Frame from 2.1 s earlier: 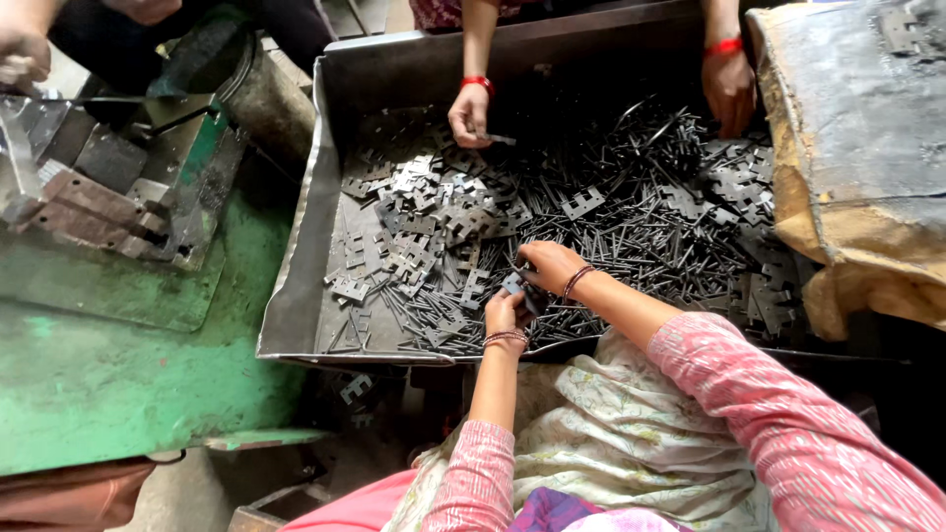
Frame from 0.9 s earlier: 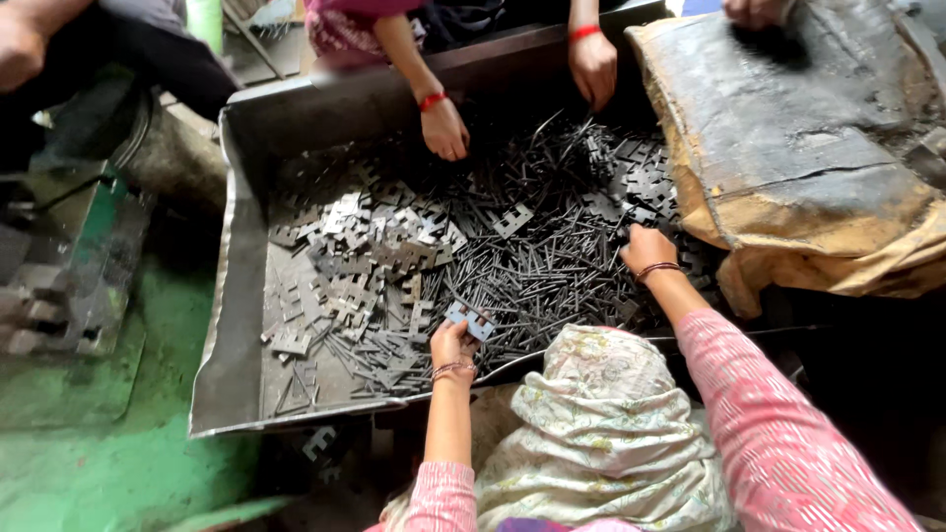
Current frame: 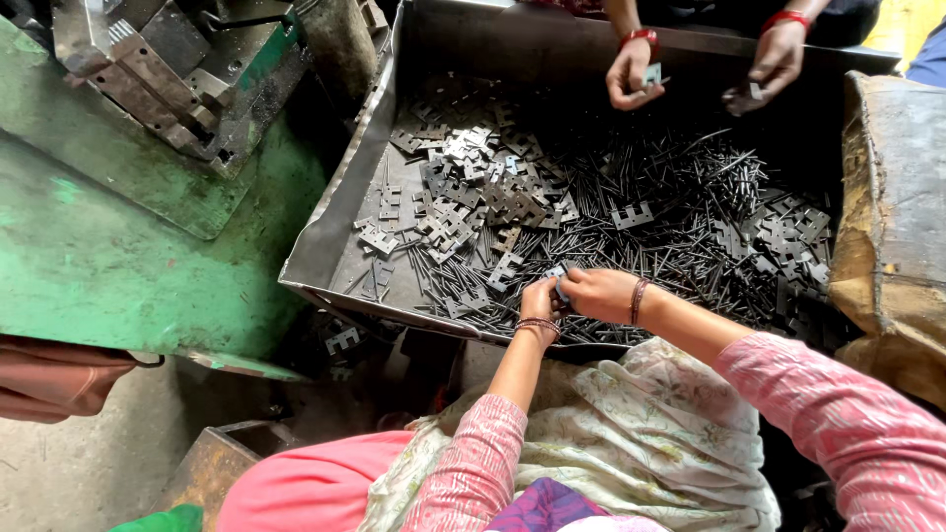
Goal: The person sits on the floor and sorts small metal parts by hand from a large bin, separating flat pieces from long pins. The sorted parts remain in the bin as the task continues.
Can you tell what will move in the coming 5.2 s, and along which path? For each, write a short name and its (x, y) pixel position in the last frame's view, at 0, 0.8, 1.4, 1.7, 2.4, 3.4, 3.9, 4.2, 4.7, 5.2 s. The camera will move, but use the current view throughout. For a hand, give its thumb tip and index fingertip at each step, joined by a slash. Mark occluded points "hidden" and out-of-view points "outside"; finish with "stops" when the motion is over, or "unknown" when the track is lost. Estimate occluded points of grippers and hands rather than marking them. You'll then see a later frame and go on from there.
notched steel hinge leaf: (557, 278) (568, 288) (553, 295) (557, 288) (561, 287) (656, 200) hidden hidden hidden hidden
notched steel hinge leaf: (563, 291) (589, 271) (566, 283) (568, 282) (573, 277) (661, 201) hidden hidden hidden hidden
left hand: (552, 276)/(558, 280) (559, 277)/(565, 275) (545, 274)/(555, 270) (546, 273)/(557, 270) (558, 272)/(566, 267) (550, 260)/(559, 253) (557, 279)/(568, 271) (542, 275)/(543, 261) (498, 252)/(500, 239) (506, 266)/(501, 253)
right hand: (586, 306)/(590, 300) (600, 274)/(589, 256) (588, 301)/(580, 286) (579, 302)/(574, 285) (580, 282)/(584, 275) (673, 224)/(657, 202) unknown

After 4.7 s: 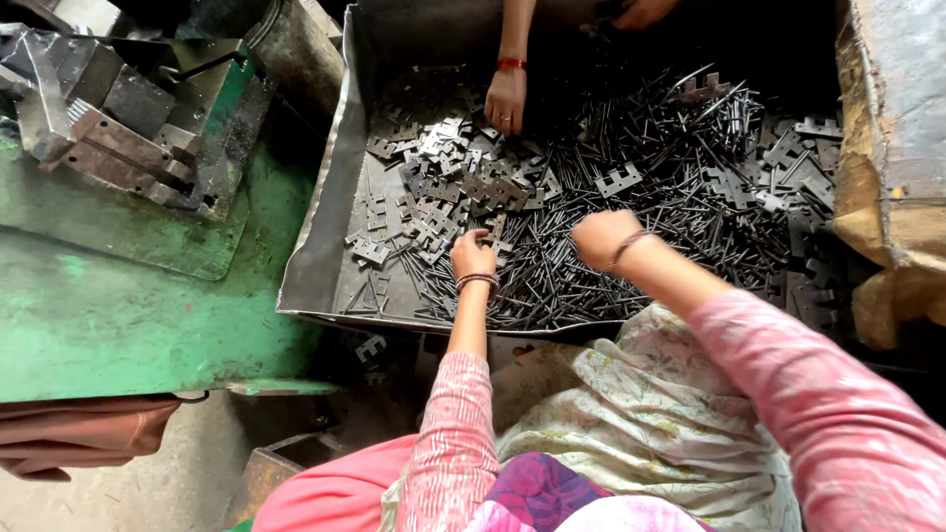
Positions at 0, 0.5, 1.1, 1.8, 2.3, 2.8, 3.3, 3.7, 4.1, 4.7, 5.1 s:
shiny notched hinge leaf: hidden hidden (532, 265) (528, 263) (531, 267) (541, 268) (547, 274) (539, 285) (537, 268) (534, 258) hidden
dark notched hinge leaf: hidden hidden hidden hidden hidden hidden (598, 244) (548, 272) (551, 265) (538, 262) hidden
left hand: (484, 248)/(484, 233) (497, 259)/(490, 246) (536, 267)/(532, 251) (535, 269)/(529, 256) (529, 270)/(526, 256) (540, 272)/(539, 253) (540, 272)/(544, 262) (521, 261)/(540, 267) (538, 266)/(546, 263) (541, 262)/(546, 258) (515, 258)/(527, 250)
right hand: (590, 245)/(593, 250) (534, 273)/(535, 269) (578, 234)/(571, 230) (556, 267)/(557, 255) (762, 280)/(767, 275) (746, 266)/(746, 262) (621, 249)/(601, 219) (561, 263)/(537, 252) (555, 260)/(544, 245) (553, 286)/(553, 270) (580, 246)/(581, 237)

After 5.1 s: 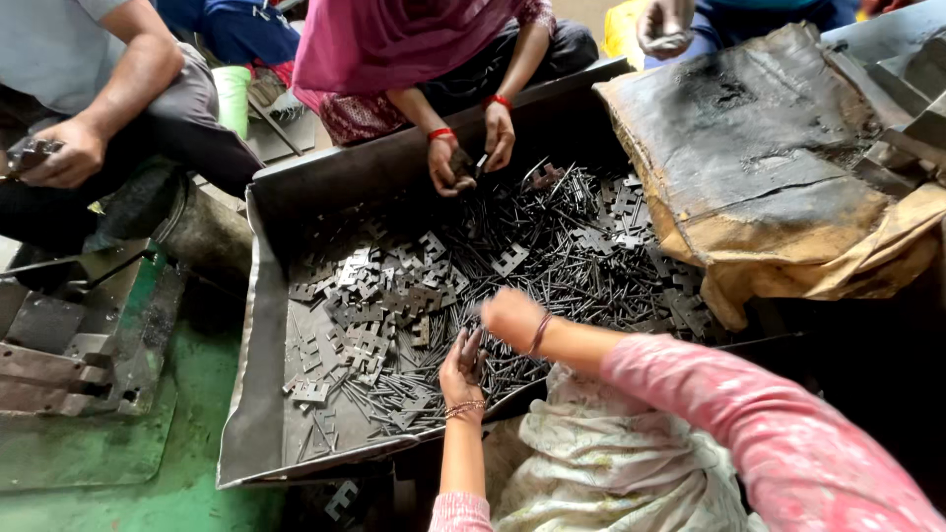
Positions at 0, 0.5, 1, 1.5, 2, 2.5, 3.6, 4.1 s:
left hand: (456, 347)/(466, 338) (473, 348)/(479, 335) (441, 343)/(440, 330) (388, 345)/(382, 337) (408, 330)/(405, 328) (495, 329)/(494, 327) (487, 347)/(490, 333) (493, 346)/(497, 332)

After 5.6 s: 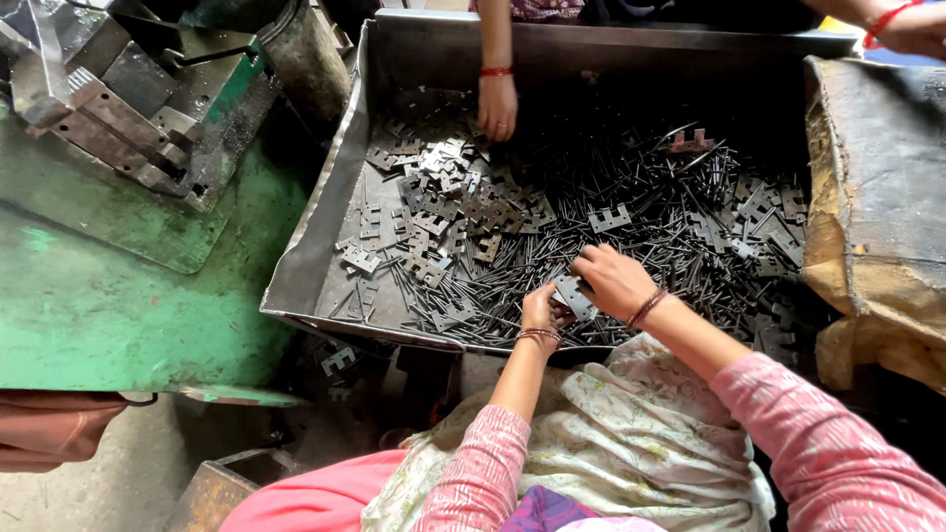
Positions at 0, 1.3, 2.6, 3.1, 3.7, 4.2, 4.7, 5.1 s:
brownish notched hinge leaf: hidden hidden hidden hidden hidden hidden (548, 280) (574, 288)
left hand: (551, 284)/(562, 283) (554, 288)/(564, 284) (544, 271)/(565, 269) (559, 287)/(575, 283) (439, 272)/(423, 266) (448, 274)/(441, 268) (541, 267)/(542, 256) (559, 274)/(563, 267)
right hand: (579, 290)/(577, 276) (595, 297)/(583, 280) (779, 227)/(771, 226) unknown

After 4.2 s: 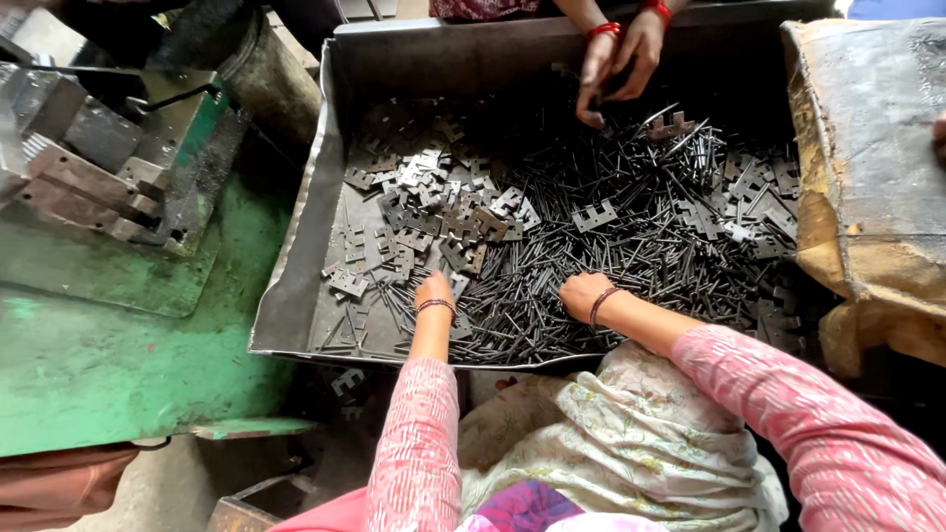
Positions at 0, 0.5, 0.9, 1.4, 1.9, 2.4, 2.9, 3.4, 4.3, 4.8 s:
brownish notched hinge leaf: hidden (539, 284) (567, 289) (560, 298) (562, 299) (565, 299) (563, 303) (554, 301) (537, 297) (542, 297)
dark notched hinge plate: hidden hidden hidden hidden hidden (652, 243) (603, 266) (652, 269) stops
left hand: (442, 285)/(435, 280) (530, 272)/(530, 260) (550, 276)/(554, 268) (542, 284)/(544, 274) (547, 287)/(549, 273) (550, 288)/(551, 274) (548, 292)/(549, 277) (542, 287)/(550, 281) (521, 288)/(521, 273) (522, 288)/(521, 273)
right hand: (574, 306)/(580, 302) (589, 296)/(596, 289) (589, 298)/(599, 288) (718, 265)/(721, 261) (743, 296)/(746, 291) (668, 244)/(668, 230) (602, 257)/(594, 242) (541, 290)/(544, 286) (568, 291)/(569, 282) (567, 286)/(569, 269)

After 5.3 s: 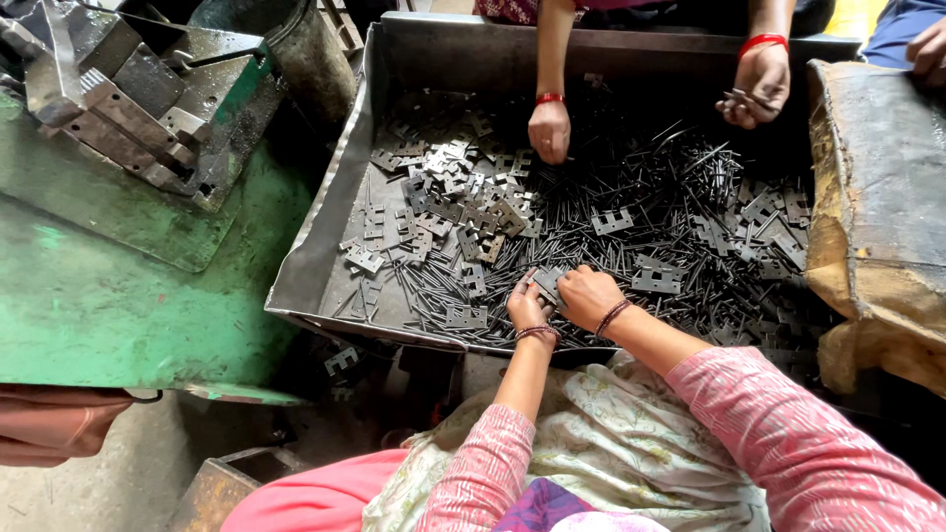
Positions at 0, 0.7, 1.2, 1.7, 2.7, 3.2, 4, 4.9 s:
long thin metal rod: hidden hidden hidden hidden hidden (459, 317) (575, 296) hidden
long thin metal rod: hidden hidden hidden hidden hidden hidden (585, 268) (810, 312)
left hand: (533, 283)/(535, 267) (541, 283)/(540, 266) (550, 273)/(554, 257) (478, 322)/(490, 307) (430, 315)/(450, 300) (552, 345)/(571, 340) (632, 400)/(661, 392) (507, 308)/(503, 295)
right hand: (563, 304)/(571, 292) (566, 302)/(562, 272) (614, 268)/(616, 258) (770, 246)/(777, 244) (591, 324)/(588, 304) (513, 286)/(480, 306) (589, 320)/(579, 285) (820, 368)/(821, 331)

